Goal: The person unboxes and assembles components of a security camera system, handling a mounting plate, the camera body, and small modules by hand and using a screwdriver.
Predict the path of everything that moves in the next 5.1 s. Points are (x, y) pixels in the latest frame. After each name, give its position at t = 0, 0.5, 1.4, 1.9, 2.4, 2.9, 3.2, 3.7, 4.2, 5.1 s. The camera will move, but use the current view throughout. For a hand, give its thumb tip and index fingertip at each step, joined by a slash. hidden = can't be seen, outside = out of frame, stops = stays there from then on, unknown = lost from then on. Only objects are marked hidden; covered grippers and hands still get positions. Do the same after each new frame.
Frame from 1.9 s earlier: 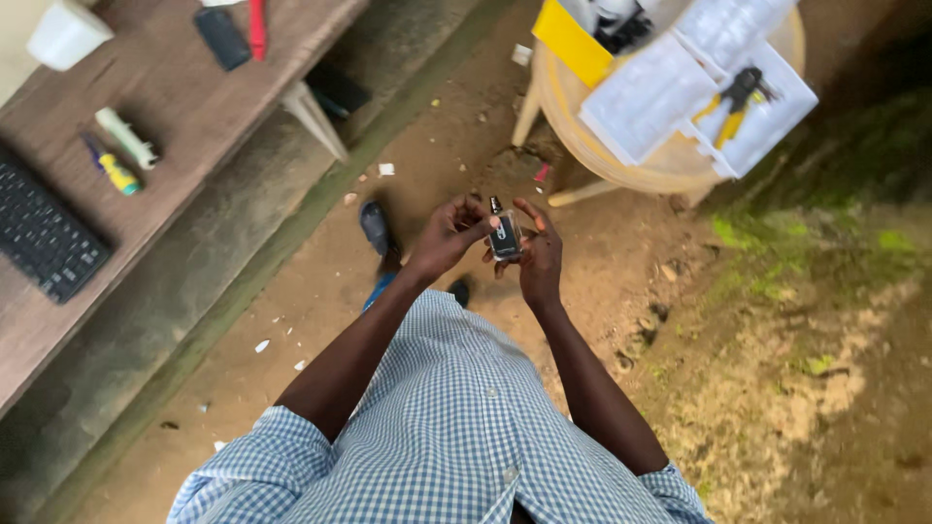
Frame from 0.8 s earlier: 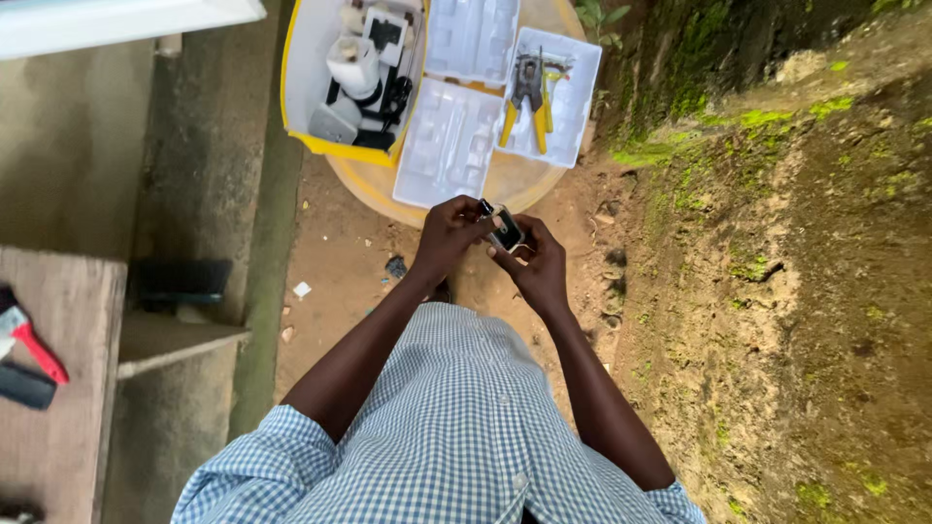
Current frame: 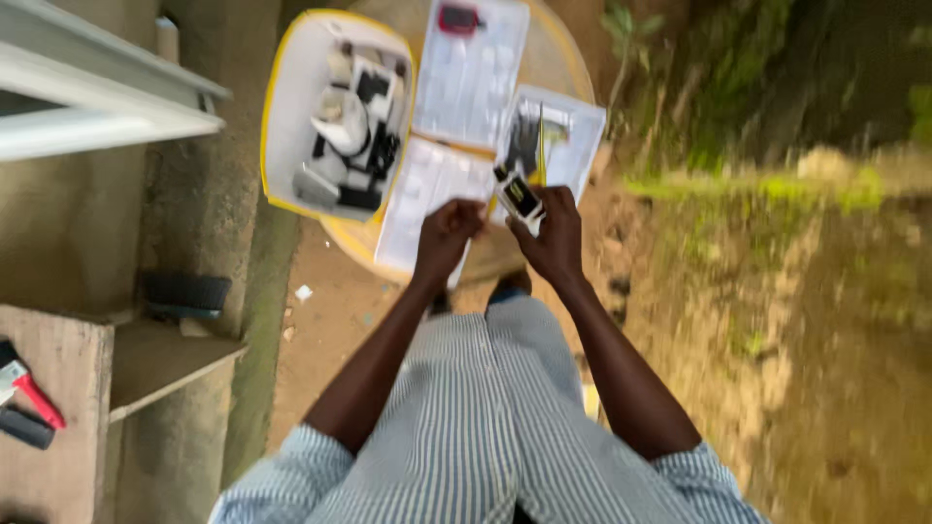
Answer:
small glass bottle with black label: (520, 195) (533, 70) (491, 28) (493, 28) (493, 29) stops
left hand: (482, 217)/(484, 207) (525, 141)/(521, 135) (509, 115)/(506, 111) (511, 115)/(507, 111) (510, 118)/(508, 114) (510, 124)/(508, 120) (510, 128)/(507, 122) (508, 130)/(507, 124) (516, 130)/(516, 122) (480, 289)/(473, 282)
right hand: (510, 219)/(528, 188) (534, 95)/(546, 69) (507, 44)/(509, 27) (512, 45)/(513, 25) (510, 46)/(513, 24) (511, 47)/(511, 26) (510, 49)/(511, 24) (512, 49)/(510, 32) (529, 123)/(529, 104) (505, 282)/(495, 271)

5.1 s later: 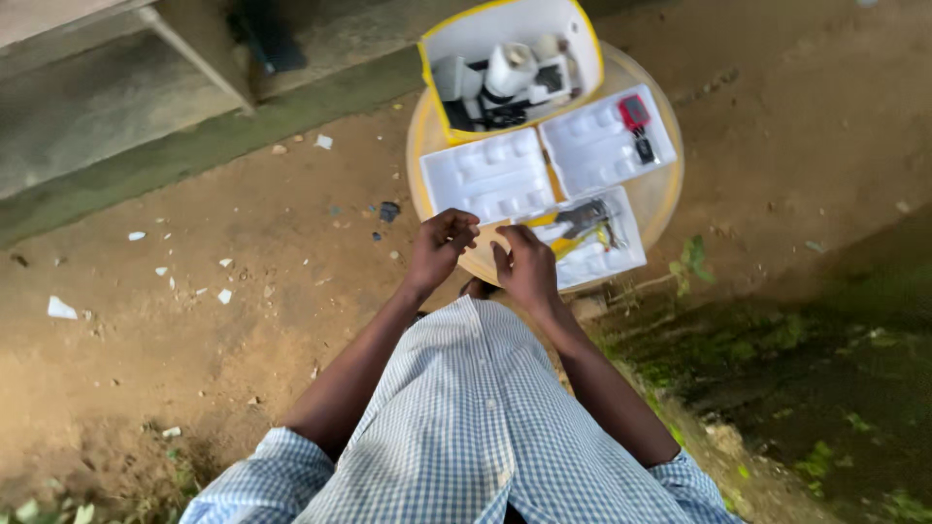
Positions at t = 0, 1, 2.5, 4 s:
left hand: (472, 233)/(473, 226) (193, 329)/(197, 321) (3, 90)/(13, 87) outside
right hand: (495, 243)/(499, 230) (202, 324)/(198, 312) (7, 83)/(4, 69) outside

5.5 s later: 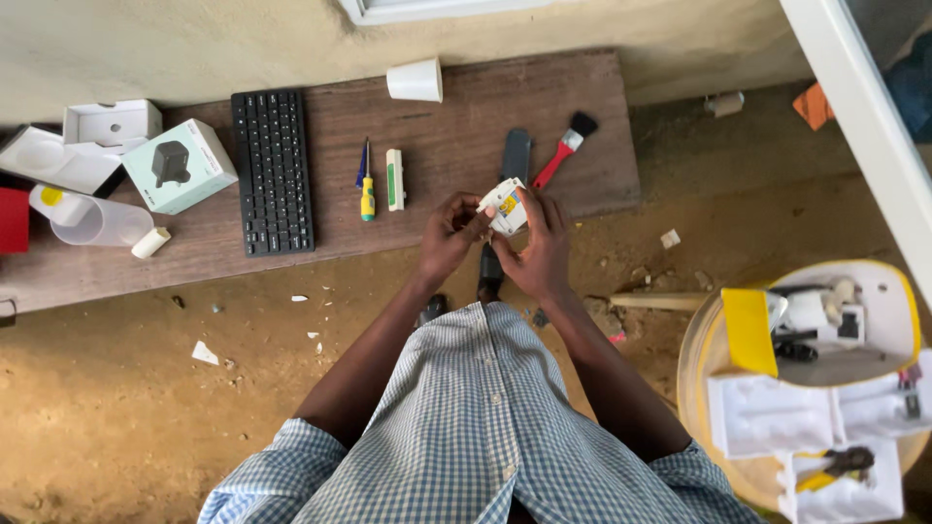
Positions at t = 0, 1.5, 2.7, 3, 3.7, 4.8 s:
white square module with yellow label: (504, 207) outside (789, 490) (825, 456) (830, 349) (794, 339)
left hand: (490, 212)/(488, 206) outside/(643, 520) (768, 476)/(771, 457) (793, 437)/(794, 417) (840, 411)/(831, 397) (842, 407)/(835, 397)
right hand: (499, 235)/(520, 187) outside (763, 506)/(818, 487) (789, 464)/(836, 452) (817, 366)/(845, 355) (847, 398)/(869, 392)

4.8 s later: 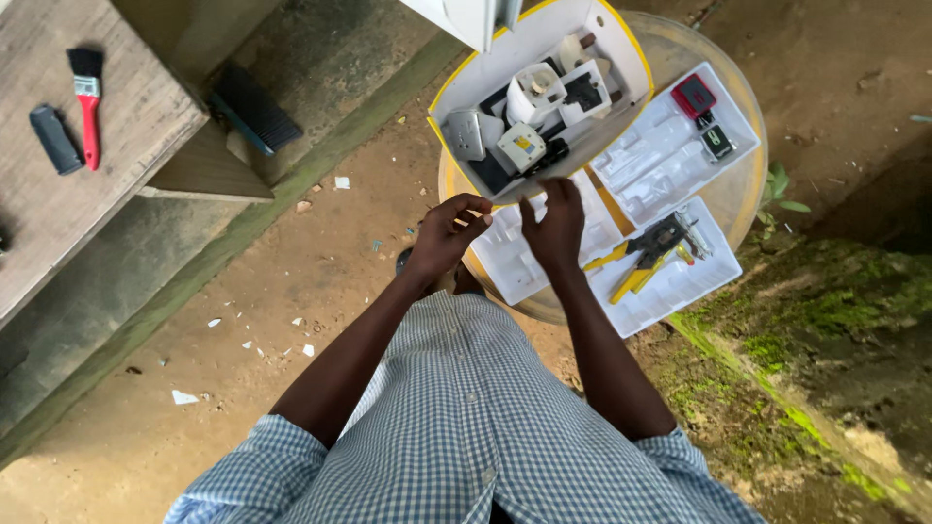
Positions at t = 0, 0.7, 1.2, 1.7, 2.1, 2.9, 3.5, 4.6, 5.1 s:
left hand: (488, 221)/(489, 210) (469, 233)/(471, 222) (338, 274)/(337, 261) (217, 379)/(221, 365) (154, 449)/(157, 434) (5, 392)/(15, 381) outside outside outside
right hand: (522, 200)/(540, 180) (483, 234)/(494, 217) (355, 285)/(351, 266) (221, 398)/(210, 384) (146, 469)/(136, 457) outside outside outside outside

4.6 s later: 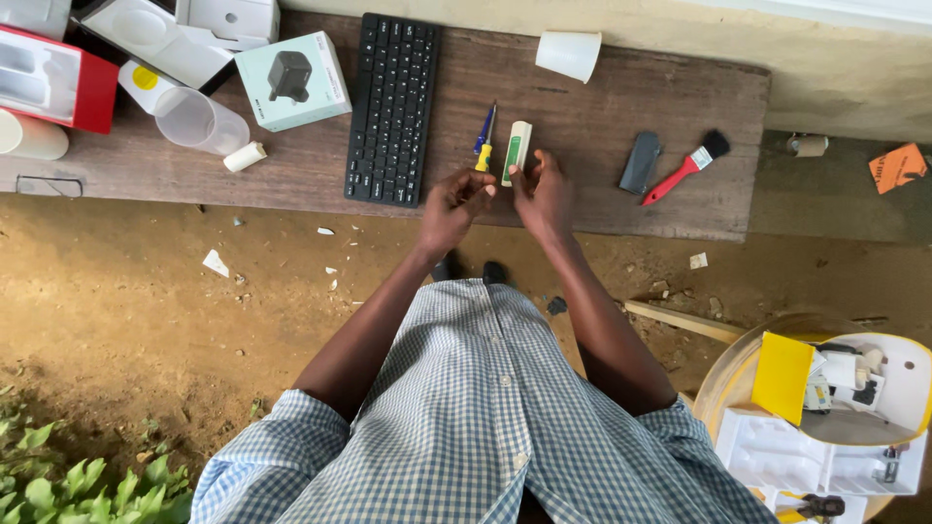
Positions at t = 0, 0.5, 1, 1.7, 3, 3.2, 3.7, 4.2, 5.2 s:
slim white module with green label: (515, 153) (516, 150) (523, 182) (567, 297) outside outside outside (794, 497) (871, 496)
left hand: (492, 191)/(493, 182) (470, 193)/(471, 183) (472, 206)/(474, 197) (561, 286)/(566, 271) outside outside (781, 521)/(791, 517) (828, 494)/(816, 484) (894, 495)/(907, 489)
right hand: (511, 169)/(536, 152) (504, 167)/(520, 158) (511, 199)/(525, 192) (563, 325)/(579, 313) outside outside outside (795, 516)/(806, 512) (863, 512)/(862, 501)

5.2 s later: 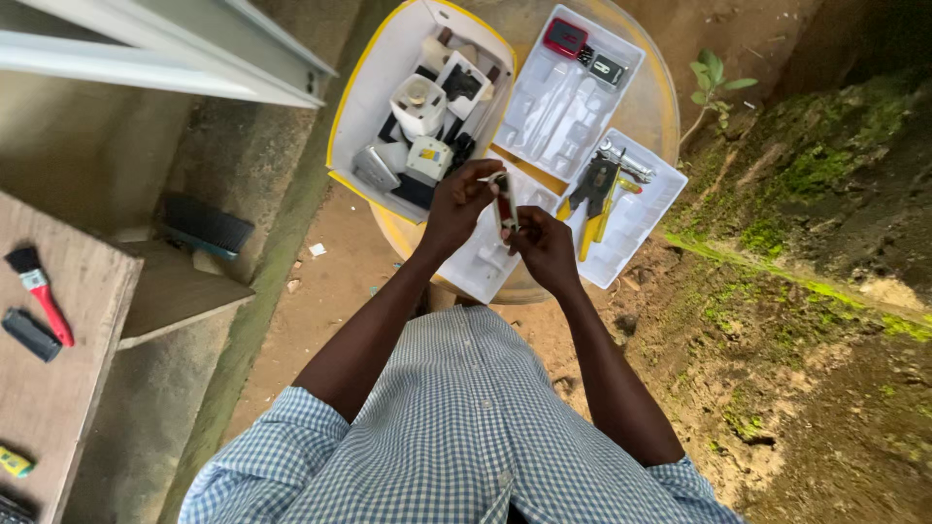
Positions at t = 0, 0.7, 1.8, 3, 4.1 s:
slim white module with green label: (504, 204) (555, 117) stops
left hand: (495, 189)/(498, 165) (515, 196)/(518, 178) (477, 220)/(479, 205) (257, 442)/(254, 432) (100, 474)/(97, 463)
right hand: (506, 233)/(509, 215) (539, 131)/(550, 147) (490, 227)/(493, 221) (264, 436)/(265, 427) (105, 462)/(110, 453)

